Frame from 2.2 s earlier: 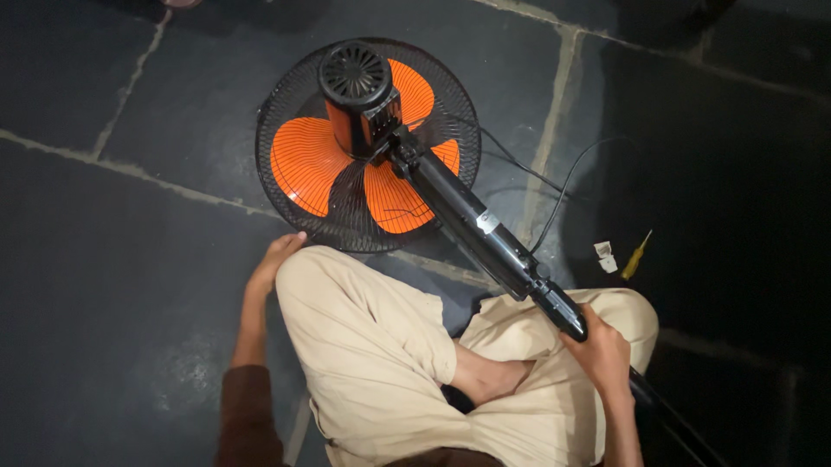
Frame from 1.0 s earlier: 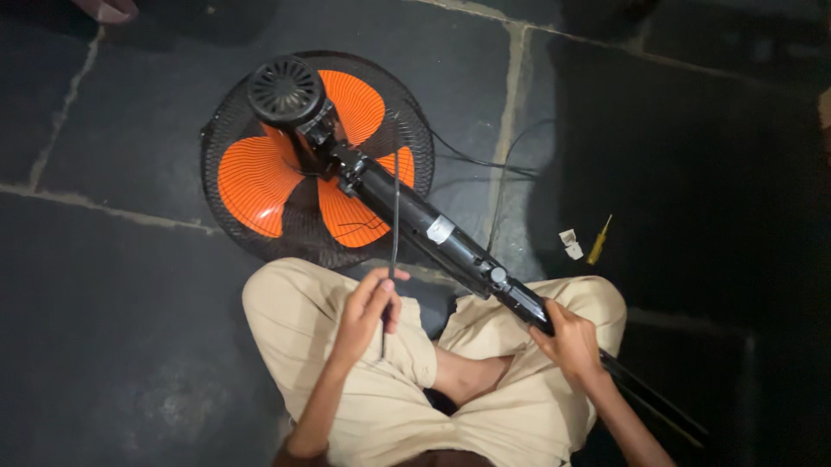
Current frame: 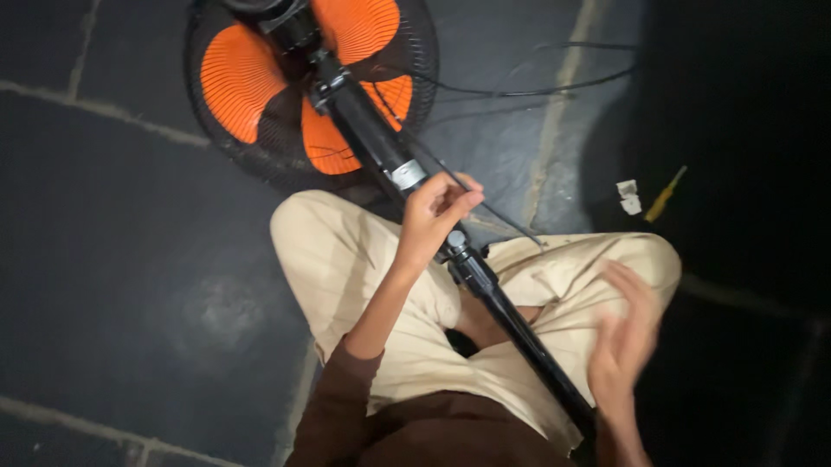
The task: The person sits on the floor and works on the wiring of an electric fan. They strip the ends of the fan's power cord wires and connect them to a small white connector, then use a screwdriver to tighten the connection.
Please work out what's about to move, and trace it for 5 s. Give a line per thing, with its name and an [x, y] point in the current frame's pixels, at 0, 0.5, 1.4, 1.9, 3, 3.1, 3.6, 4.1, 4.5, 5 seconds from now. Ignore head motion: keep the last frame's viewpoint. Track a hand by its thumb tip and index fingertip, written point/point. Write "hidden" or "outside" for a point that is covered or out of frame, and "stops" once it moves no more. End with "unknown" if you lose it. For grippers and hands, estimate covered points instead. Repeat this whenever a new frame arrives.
black power cord: [435, 160] [440, 142] [444, 131] [436, 196] [466, 234] [464, 235] [433, 221] [389, 215] [398, 217] [395, 218]
left hand: [479, 195]/[476, 190] [464, 174]/[460, 174] [470, 177]/[472, 170] [469, 226]/[468, 222] [435, 271]/[432, 270] [439, 268]/[435, 262] [449, 255]/[452, 242] [513, 286]/[520, 251] [509, 242]/[513, 234] [505, 245]/[497, 245]
right hand: [560, 299]/[569, 274] [432, 325]/[435, 281] [385, 400]/[364, 352] [483, 319]/[471, 281] [548, 246]/[533, 247] [550, 246]/[534, 247] [526, 249]/[514, 251] [506, 274]/[497, 271] [556, 253]/[564, 233] [660, 220]/[654, 218]

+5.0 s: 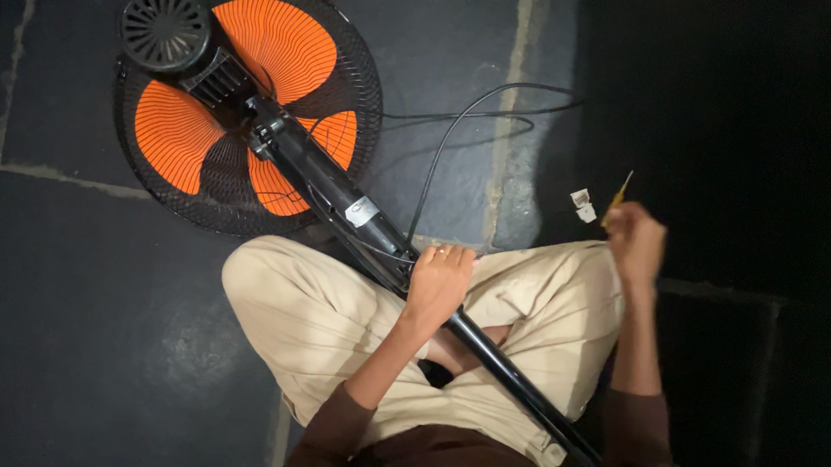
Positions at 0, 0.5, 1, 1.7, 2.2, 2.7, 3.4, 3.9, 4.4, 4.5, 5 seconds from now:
black power cord: [364, 245] [365, 243] [367, 241] [367, 248] [366, 247] [363, 249] [362, 250] [362, 248] [345, 245] [345, 243] [350, 234]
small white connector: [583, 205] [583, 205] [583, 205] [583, 205] [550, 199] [518, 194] [513, 198] [512, 202] [520, 214] stops
left hand: [473, 265]/[465, 265] [474, 269]/[459, 269] [465, 274]/[453, 273] [464, 278]/[452, 282] [465, 276]/[452, 279] [466, 277]/[454, 281] [468, 274]/[455, 279] [470, 274]/[456, 277] [483, 249]/[466, 239] [485, 256]/[470, 247] [480, 275]/[473, 272]
right hand: [619, 218]/[614, 217] [524, 240]/[525, 244] [664, 225]/[667, 218] [625, 213]/[628, 200] [567, 197]/[565, 184] [520, 211]/[521, 184] [512, 199]/[514, 194] [516, 197]/[514, 196] [490, 245]/[485, 235] [489, 254]/[491, 237] [496, 271]/[492, 277]

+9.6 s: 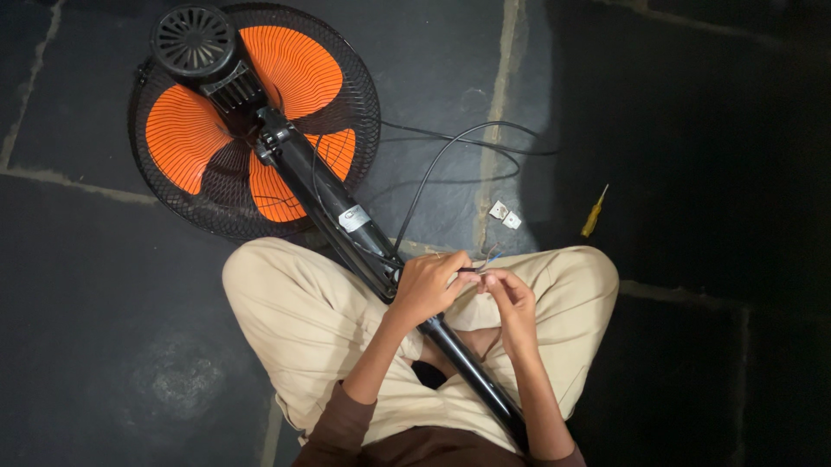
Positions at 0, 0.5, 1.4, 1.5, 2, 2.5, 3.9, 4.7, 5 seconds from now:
black power cord: [341, 232] [341, 231] [341, 232] [340, 232] [340, 234] [336, 269] [351, 257] stops
left hand: [478, 275]/[463, 269] [473, 273]/[463, 266] [475, 272]/[462, 269] [474, 272]/[462, 268] [469, 275]/[460, 272] [458, 333]/[462, 327] [454, 324]/[462, 309] [452, 329]/[457, 327] [455, 329]/[469, 330]
right hand: [488, 278]/[480, 277] [491, 277]/[482, 280] [500, 279]/[497, 276] [503, 281]/[496, 275] [499, 283]/[501, 278] [474, 330]/[487, 322] [505, 318]/[500, 315] [503, 332]/[499, 328] [503, 335]/[498, 332]

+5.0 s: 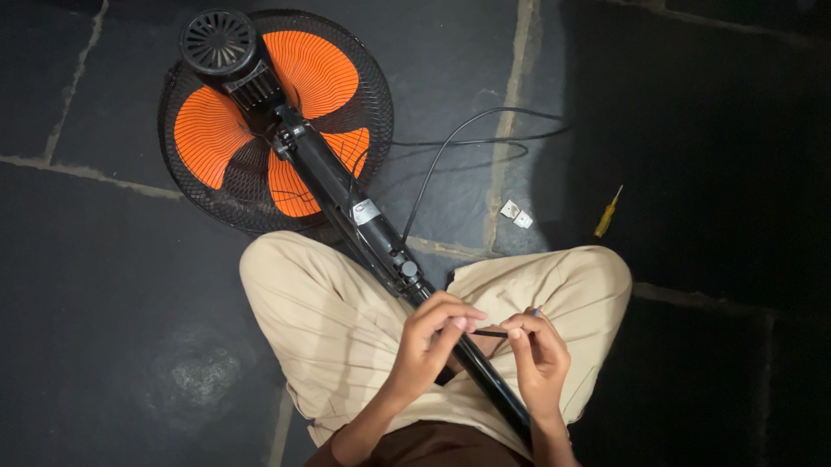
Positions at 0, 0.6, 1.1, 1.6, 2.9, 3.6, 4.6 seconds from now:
black power cord: [362, 249] [362, 247] [363, 247] [357, 259] [351, 261] [357, 253] [331, 261]
left hand: [463, 321]/[477, 322] [479, 333]/[482, 326] [478, 331]/[480, 326] [483, 327]/[483, 316] [476, 331]/[482, 317] [474, 306]/[473, 300] [443, 312]/[441, 330]
right hand: [512, 328]/[507, 325] [508, 330]/[504, 329] [504, 332]/[500, 330] [510, 326]/[503, 325] [506, 329]/[495, 326] [493, 300]/[494, 274] [498, 296]/[488, 285]

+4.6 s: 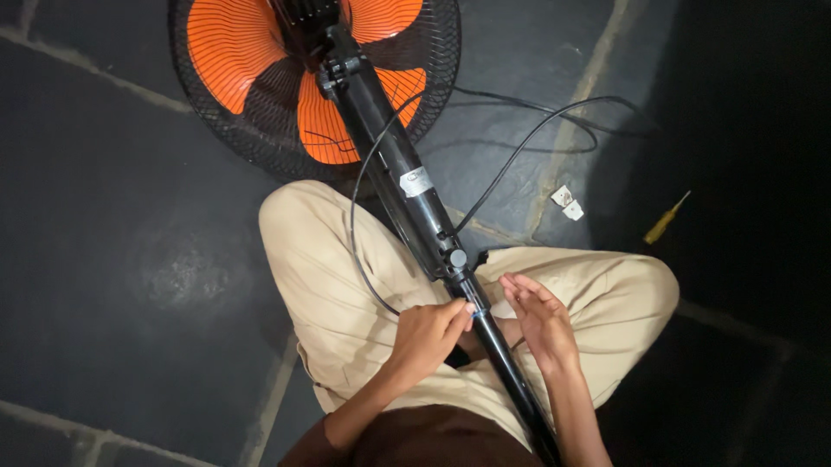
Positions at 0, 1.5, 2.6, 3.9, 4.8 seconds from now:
left hand: [471, 309]/[464, 326] [473, 304]/[463, 326] [472, 304]/[465, 325] [480, 327]/[474, 327] [484, 338]/[482, 334]
right hand: [524, 293]/[514, 279] [492, 296]/[498, 284] [487, 296]/[487, 291] [498, 321]/[494, 316] [516, 326]/[505, 316]

